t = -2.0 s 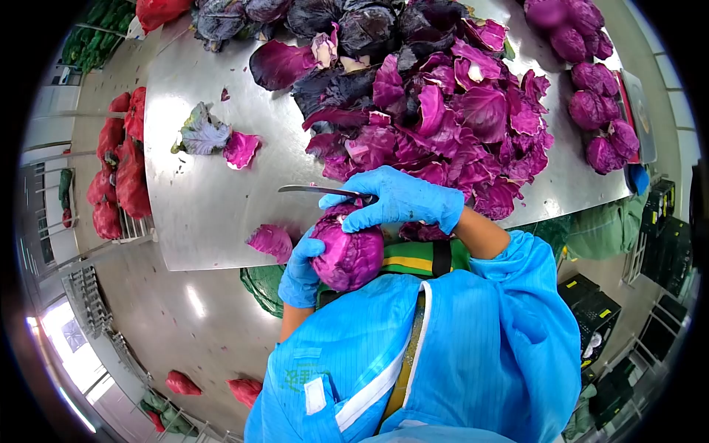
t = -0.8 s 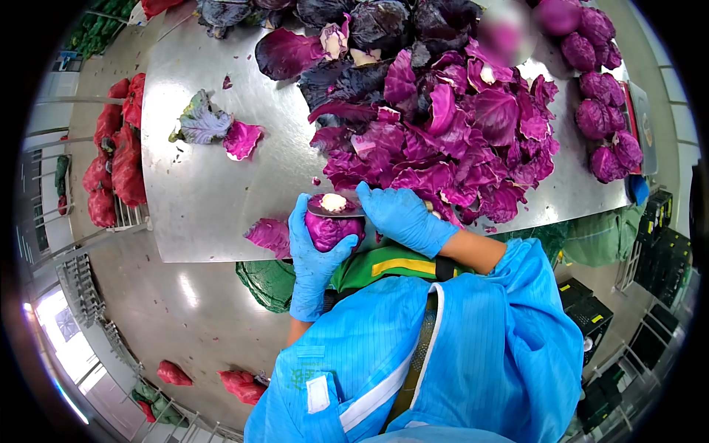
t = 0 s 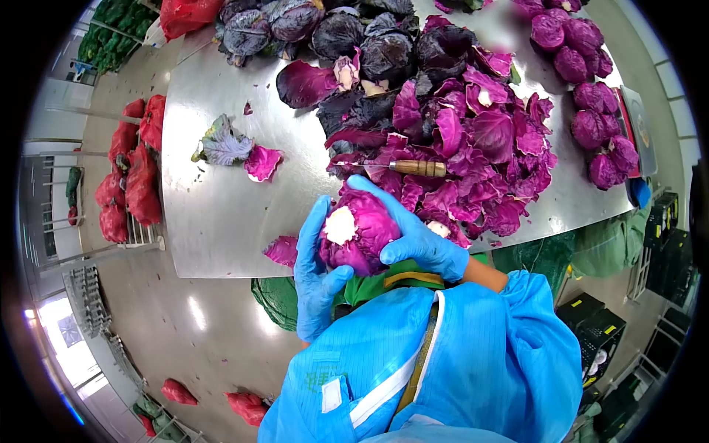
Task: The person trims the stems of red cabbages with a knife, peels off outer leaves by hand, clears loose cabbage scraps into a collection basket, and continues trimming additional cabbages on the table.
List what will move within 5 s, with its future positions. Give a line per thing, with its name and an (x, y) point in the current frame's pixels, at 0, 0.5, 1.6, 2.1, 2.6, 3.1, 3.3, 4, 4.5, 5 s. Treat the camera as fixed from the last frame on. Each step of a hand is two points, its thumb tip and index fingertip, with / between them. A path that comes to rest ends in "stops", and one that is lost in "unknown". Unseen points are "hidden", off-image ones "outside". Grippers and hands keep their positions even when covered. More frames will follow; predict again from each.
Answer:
peeled purple cabbage: (359, 234) (387, 228) (510, 205) (525, 193) (521, 8) outside outside (559, 9) stops
left hand: (359, 272)/(322, 205) (358, 251)/(348, 235) (547, 221)/(531, 192) (524, 174)/(530, 173) outside outside outside (445, 139)/(431, 120) (498, 50)/(488, 29) (555, 49)/(548, 37)
right hand: (382, 262)/(359, 182) (395, 279)/(408, 171) (554, 243)/(558, 167) (610, 217)/(589, 151) (556, 157)/(564, 133) (555, 154)/(558, 131) (554, 155)/(555, 133) (550, 156)/(557, 135) (566, 131)/(577, 112) (576, 77)/(579, 61)

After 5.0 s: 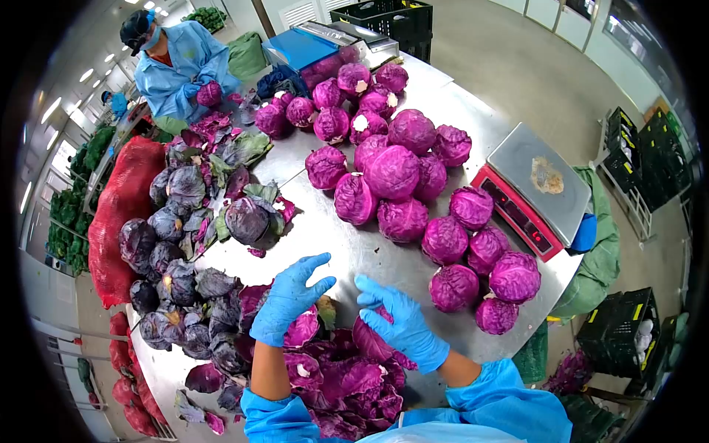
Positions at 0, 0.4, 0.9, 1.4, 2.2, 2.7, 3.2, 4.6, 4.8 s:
peeled purple cabbage: (369, 127) (369, 127) (369, 127) (364, 111) (371, 328) (404, 337) (401, 343) (352, 364) (357, 349)
left hand: (333, 280)/(327, 258) (319, 252)/(314, 232) (370, 119)/(350, 91) (375, 127)/(353, 91) (433, 378)/(350, 345) (459, 437)/(471, 419) (401, 415)/(370, 382) (308, 374)/(347, 342) (312, 368)/(345, 338)
right hand: (362, 312)/(363, 278) (359, 329)/(357, 306) (379, 317)/(368, 307) (377, 320)/(367, 311) (422, 315)/(365, 312) (448, 345)/(401, 311) (428, 372)/(411, 308) (457, 360)/(473, 297) (387, 434)/(373, 403)

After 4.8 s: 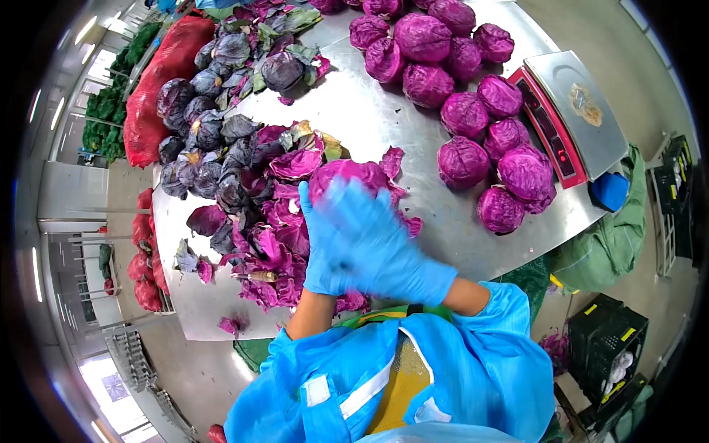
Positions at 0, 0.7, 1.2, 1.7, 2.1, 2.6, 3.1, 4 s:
peeled purple cabbage: (348, 188) (341, 206) (368, 208) (357, 167) (383, 189) (382, 191) (388, 178) (375, 19)
left hand: (298, 195)/(338, 169) (288, 203)/(337, 167) (364, 234)/(348, 181) (373, 186)/(342, 120) (346, 29)/(329, 28) (366, 27)/(354, 36) (365, 22)/(351, 9) (400, 13)/(375, 0)
right hand: (339, 276)/(334, 223) (394, 219)/(381, 184) (363, 250)/(404, 172) (376, 213)/(405, 129) (399, 191)/(394, 149) (398, 176)/(392, 159) (413, 162)/(398, 144) (385, 191)/(392, 163)

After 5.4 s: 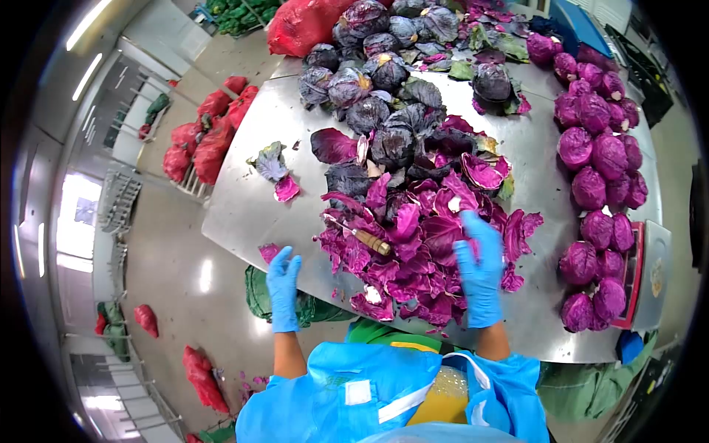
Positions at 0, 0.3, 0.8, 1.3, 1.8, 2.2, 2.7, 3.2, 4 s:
curved knife with wooden handle: (357, 233) (360, 228) (435, 276) (423, 220) (373, 219) (395, 209) (385, 229) (366, 219) (354, 225)
dark unpeeled cabbage: (392, 147) (392, 147) (409, 131) (318, 173) (345, 245) (360, 251) (334, 259) (336, 265) (341, 266)
left hand: (298, 260)/(288, 248) (293, 198)/(288, 183) (411, 162)/(424, 117) (317, 210)/(309, 137) (350, 269)/(325, 220) (368, 275)/(337, 223) (342, 280)/(325, 241) (342, 291)/(334, 251) (338, 290)/(306, 244)
right hand: (458, 242)/(469, 218) (365, 241)/(372, 233) (411, 275)/(410, 276) (389, 228)/(397, 219) (350, 242)/(369, 230) (382, 228)/(397, 226) (371, 255)/(376, 241) (364, 231)/(372, 221) (344, 242)/(356, 236)

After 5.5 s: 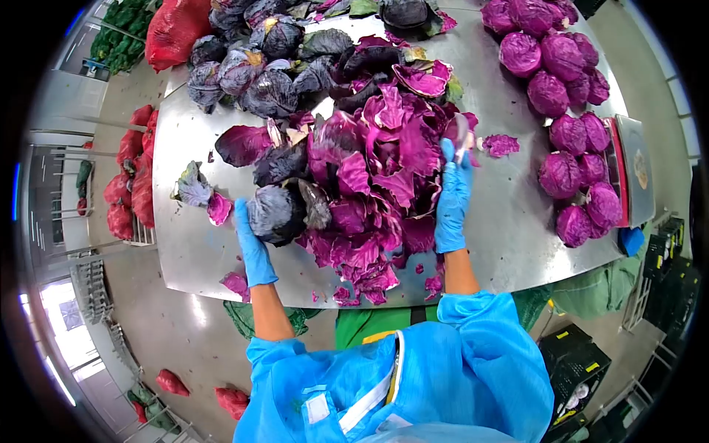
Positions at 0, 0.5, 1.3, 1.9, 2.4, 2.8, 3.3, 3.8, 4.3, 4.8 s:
curved knife with wooden handle: (460, 142) (400, 115) (272, 239) (218, 301) (220, 326) (322, 312) (506, 253) stops
dark unpeeled cabbage: (276, 214) (298, 197) (222, 279) hidden hidden hidden hidden hidden hidden hidden
large heap of purple cabbage leaves: (371, 183) (368, 178) (288, 256) (269, 302) (273, 302) (273, 302) hidden hidden hidden hidden
smaller bunch of purple cabbage leaves: hidden hidden hidden (346, 134) (346, 134) (346, 134) (346, 134) (346, 134) (290, 200) (223, 314)
left hand: (243, 206)/(247, 197) (296, 186)/(282, 172) (215, 285)/(210, 263) (262, 321)/(266, 309) (260, 320)/(280, 316) (305, 341)/(298, 325) (238, 305)/(211, 298) (186, 218)/(180, 210) (264, 205)/(256, 173) (230, 321)/(214, 307)
right hand: (449, 162)/(447, 145) (399, 173)/(394, 158) (298, 292)/(293, 276) (237, 323)/(227, 311) (225, 336)/(226, 329) (436, 258)/(446, 243) (407, 223)/(438, 205) (457, 60)/(458, 54) (304, 158)/(319, 131) (229, 310)/(231, 288)

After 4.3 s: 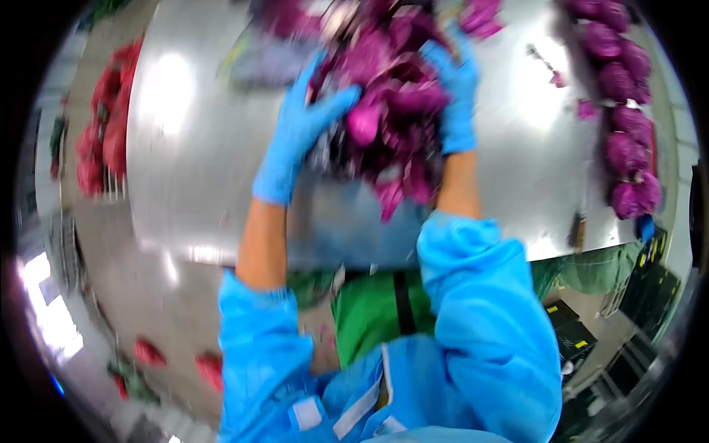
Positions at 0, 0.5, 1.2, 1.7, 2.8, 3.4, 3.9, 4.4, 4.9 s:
smaller bunch of purple cabbage leaves: (382, 100) (236, 283) (248, 308) hidden hidden hidden hidden hidden hidden
clump of purple leaves and stem scraps: hidden hidden (267, 61) (267, 61) (267, 61) (285, 141) (141, 154) (201, 77) (176, 193)
bunch of dark and purple leaf scraps: hidden hidden hidden outside outside (381, 96) (437, 129) (274, 62) (234, 31)
left hand: (357, 93)/(330, 54) (240, 290)/(216, 272) (231, 258)/(218, 244) (169, 194)/(126, 194) (216, 141)/(189, 129) (259, 130)/(238, 105) (133, 151)/(113, 160) (196, 102)/(178, 74) (187, 216)/(162, 206)
right hand: (423, 45)/(442, 23) (252, 278)/(260, 240) (315, 319)/(301, 301) (520, 31)/(527, 26) (573, 71)/(589, 72) (372, 33)/(350, 22) (458, 166)/(501, 141) (275, 77)/(272, 39) (228, 35)/(222, 14)

